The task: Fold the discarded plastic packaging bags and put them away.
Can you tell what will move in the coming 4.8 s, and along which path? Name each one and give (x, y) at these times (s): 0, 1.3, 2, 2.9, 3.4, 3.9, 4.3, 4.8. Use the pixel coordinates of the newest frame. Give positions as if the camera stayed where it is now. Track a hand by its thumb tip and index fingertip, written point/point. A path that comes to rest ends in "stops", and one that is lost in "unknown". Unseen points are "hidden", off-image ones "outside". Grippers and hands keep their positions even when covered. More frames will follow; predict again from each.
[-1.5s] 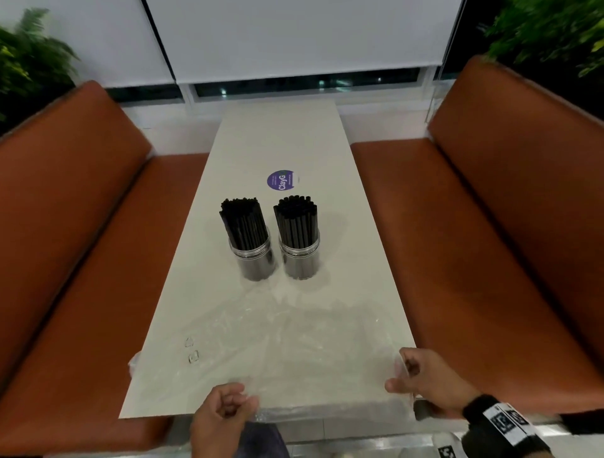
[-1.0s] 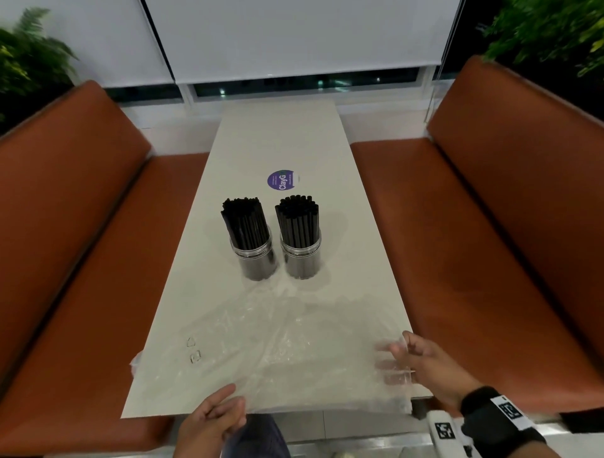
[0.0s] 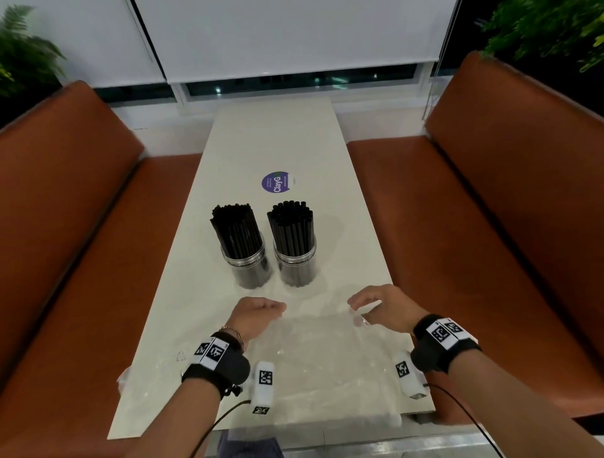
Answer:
large clear plastic bag: (321, 366) (341, 354) (349, 360) (343, 394) (343, 387) (345, 394) (339, 395) (323, 382)
left hand: (285, 304)/(283, 312) (274, 309)/(272, 307) (301, 387)/(278, 352) (268, 406)/(276, 399) (272, 396)/(272, 411) (295, 399)/(287, 395) (290, 372)/(286, 387) (246, 344)/(265, 348)
right hand: (363, 322)/(354, 312) (397, 284)/(387, 292) (397, 292)/(394, 299) (295, 309)/(301, 310) (315, 294)/(320, 302) (293, 307)/(291, 309) (277, 325)/(279, 323) (264, 325)/(266, 325)

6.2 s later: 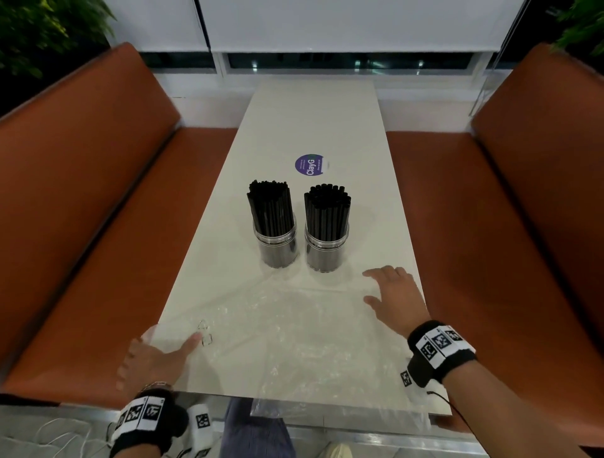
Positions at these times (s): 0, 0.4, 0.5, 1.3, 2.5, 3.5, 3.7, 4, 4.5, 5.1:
large clear plastic bag: (340, 349) (328, 345) (325, 345) (331, 373) (340, 367) (335, 325) (349, 323) (361, 339) (352, 360) (353, 390)
clear plastic bag with recycling symbols: (226, 319) (247, 323) (253, 324) (313, 335) (335, 328) (332, 324) (348, 323) (359, 338) (355, 360) (356, 391)
right hand: (365, 297)/(364, 276) (334, 360)/(326, 318) (331, 358)/(324, 314) (370, 339)/(358, 327) (414, 399)/(383, 338) (386, 341)/(407, 306) (386, 340)/(396, 308) (390, 328)/(389, 313) (369, 375)/(362, 358) (382, 345)/(368, 351)

